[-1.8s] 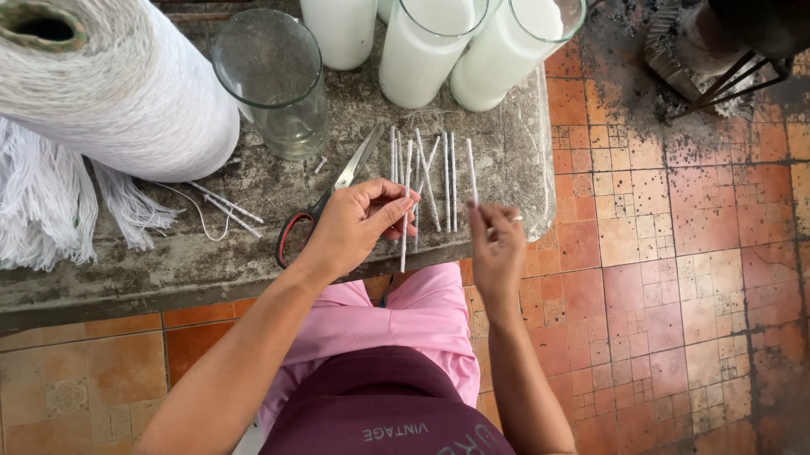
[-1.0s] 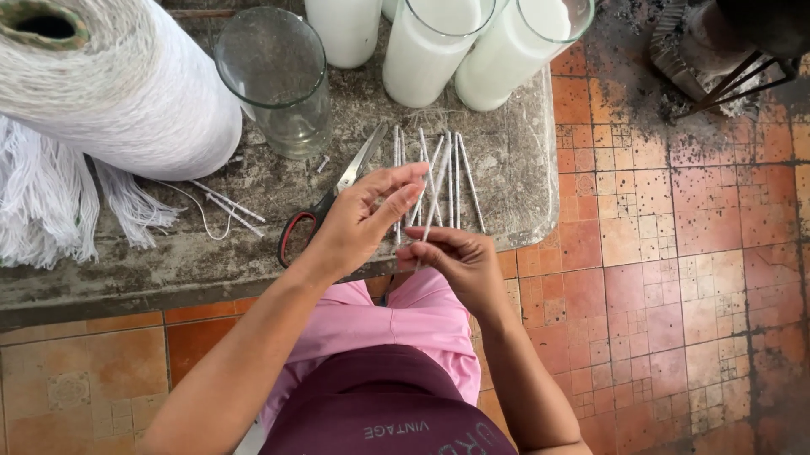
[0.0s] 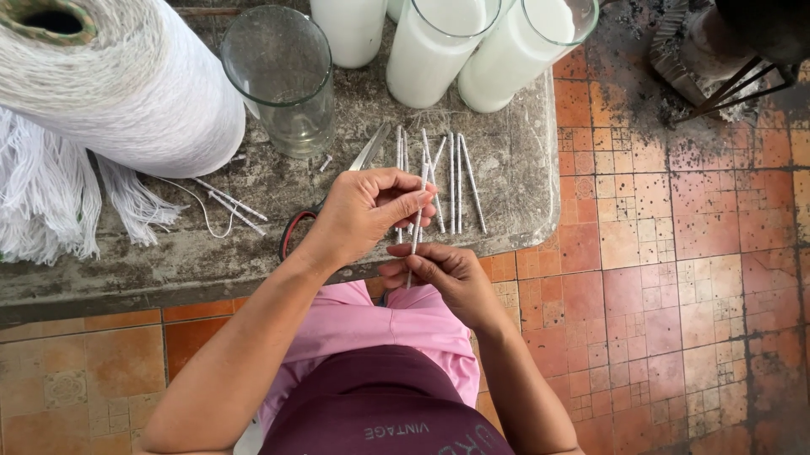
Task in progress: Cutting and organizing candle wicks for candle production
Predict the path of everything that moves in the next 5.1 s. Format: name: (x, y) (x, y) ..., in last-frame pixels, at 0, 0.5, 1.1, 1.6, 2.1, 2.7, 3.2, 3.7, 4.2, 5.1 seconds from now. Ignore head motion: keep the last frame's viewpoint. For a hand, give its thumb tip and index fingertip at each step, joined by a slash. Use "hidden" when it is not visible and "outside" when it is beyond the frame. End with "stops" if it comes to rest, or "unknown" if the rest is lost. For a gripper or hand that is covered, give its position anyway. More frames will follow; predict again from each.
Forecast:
single white waxed wick: (418, 224) (413, 194) (405, 194) (383, 190) (405, 161) stops
single white waxed wick: (473, 183) (473, 183) (473, 183) (473, 183) (471, 171) (502, 177) stops
left hand: (433, 195)/(435, 194) (420, 200)/(421, 195) (409, 202)/(411, 195) (387, 198)/(377, 173) (450, 196)/(445, 160) (465, 199)/(468, 173) (410, 196)/(415, 185) (393, 200)/(399, 185) (410, 208)/(424, 205) (407, 192)/(399, 175)
right hand: (410, 257)/(392, 249) (420, 251)/(411, 237) (431, 234)/(429, 219) (466, 208)/(490, 194) (464, 203)/(464, 206) (495, 210)/(501, 205) (468, 203)/(475, 195) (418, 244)/(424, 208) (431, 240)/(436, 218) (418, 236)/(435, 202)

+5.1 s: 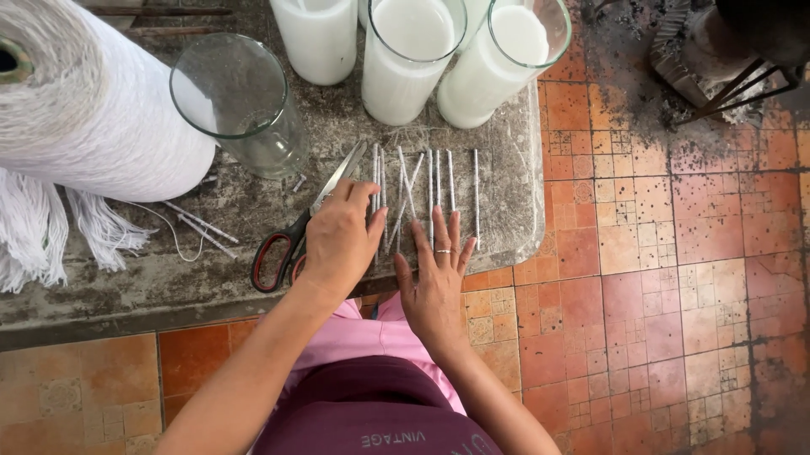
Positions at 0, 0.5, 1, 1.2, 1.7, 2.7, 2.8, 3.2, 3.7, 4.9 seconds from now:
bunch of long white wicks: (402, 197) (404, 181) (415, 182) (417, 183) (391, 188) (393, 180) (384, 172) (327, 217) (156, 283) outside
left hand: (383, 210)/(375, 192) (424, 218)/(402, 219) (434, 223)/(415, 220) (424, 219)/(411, 217) (381, 219)/(367, 173) (394, 203)/(372, 185) (372, 209)/(354, 183) (336, 245)/(350, 260) (218, 296)/(245, 306) outside
right hand: (393, 256)/(411, 221) (439, 237)/(432, 211) (437, 239)/(438, 211) (436, 238)/(440, 206) (409, 250)/(413, 215) (394, 255)/(421, 216) (394, 254)/(421, 215) (341, 237)/(329, 204) (208, 282)/(201, 255) (87, 316)/(86, 296)

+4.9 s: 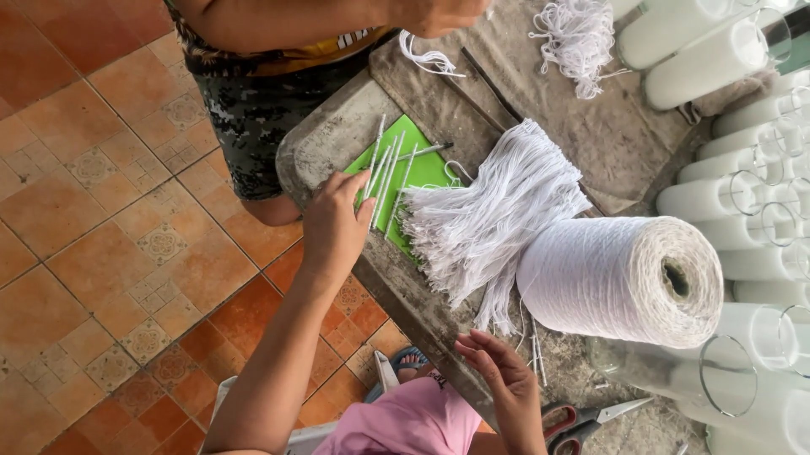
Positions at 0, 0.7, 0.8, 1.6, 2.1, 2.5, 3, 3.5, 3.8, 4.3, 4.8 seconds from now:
red and black scissors: (587, 421) (587, 421) (587, 421) (587, 421) (587, 421) (587, 421) (596, 411) (610, 451) (613, 437) (620, 436) (620, 436)
bunch of long white wicks: (386, 174) (401, 191) (401, 191) hidden hidden hidden hidden hidden hidden hidden hidden
left hand: (372, 198)/(364, 171) (565, 342)/(571, 340) (611, 402)/(621, 401) outside outside outside (588, 444)/(616, 423) outside/(625, 430) (546, 350)/(559, 327) (536, 337)/(543, 328) (551, 356)/(544, 356)
right hand: (479, 356)/(470, 333) outside/(576, 430) outside outside outside outside outside (636, 423)/(634, 407) (630, 401)/(668, 399) (603, 389)/(604, 387) (593, 397)/(594, 388)

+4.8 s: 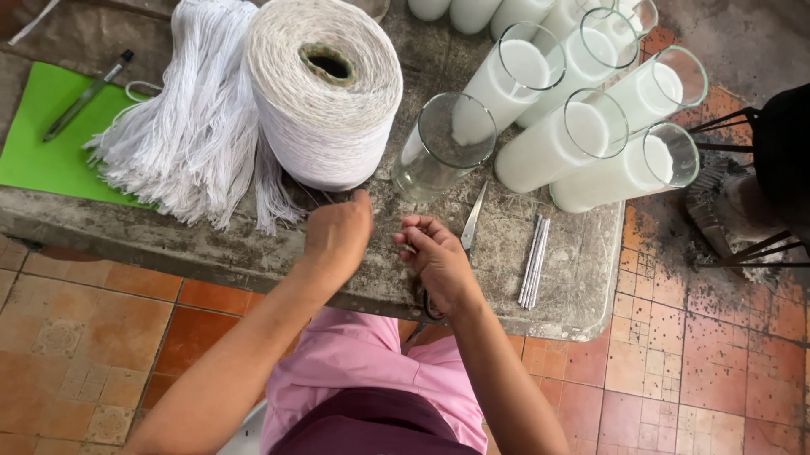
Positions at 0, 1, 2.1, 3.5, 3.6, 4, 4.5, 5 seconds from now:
empty clear glass: (443, 147) (443, 147) (443, 147) (443, 147) (443, 147) (443, 147) (443, 147) (460, 144)
pair of short white wick offcuts: hidden hidden (442, 247) (512, 253) (553, 241) (760, 319) (802, 308) (598, 345)
left hand: (366, 218)/(361, 222) (355, 233)/(369, 230) (449, 230)/(450, 206) (520, 253)/(523, 264) (558, 244)/(569, 249) outside (593, 262)/(573, 257) (483, 173)/(423, 125)
right hand: (408, 231)/(407, 222) (426, 246)/(413, 241) (436, 269)/(424, 267) (545, 225)/(521, 246) (573, 225)/(559, 248) (722, 326)/(734, 352) (804, 357)/(766, 374) (616, 322)/(587, 343)

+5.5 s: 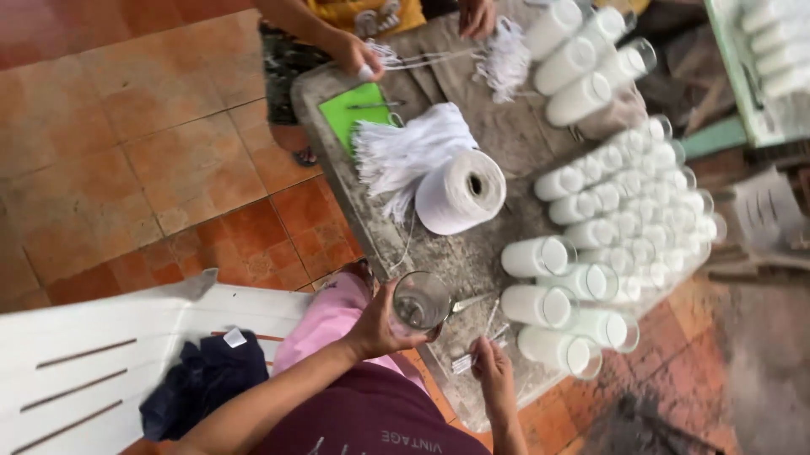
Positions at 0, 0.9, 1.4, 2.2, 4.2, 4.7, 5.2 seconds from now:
empty clear glass: (415, 305) outside outside outside outside stops
pair of short white wick offcuts: (491, 325) (134, 7) outside outside outside outside outside
left hand: (424, 341)/(405, 278) outside outside outside outside unknown
right hand: (482, 340)/(470, 356) (119, 30)/(112, 37) outside outside outside outside outside

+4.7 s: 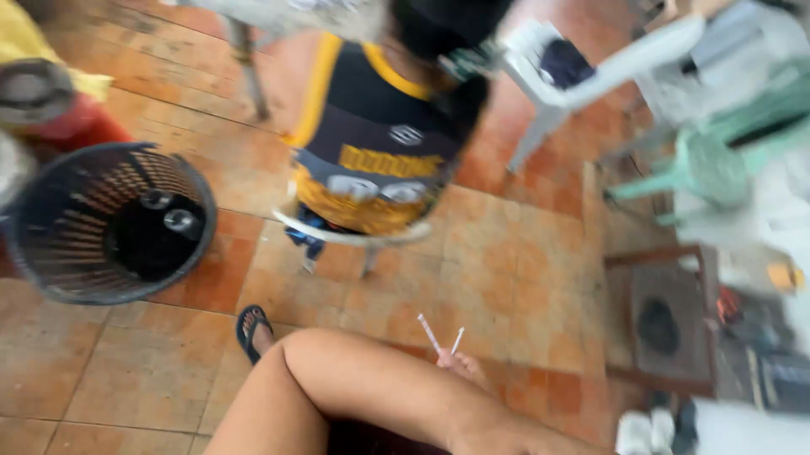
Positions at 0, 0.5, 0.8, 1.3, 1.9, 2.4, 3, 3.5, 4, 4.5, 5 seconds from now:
pair of short white wick offcuts: (440, 340) (661, 334) (629, 219) (606, 62) outside outside outside outside outside outside outside
right hand: (440, 353)/(439, 371) (652, 338)/(633, 352) (613, 237)/(610, 247) (611, 156)/(613, 160) (604, 18)/(607, 19) outside outside outside outside outside outside

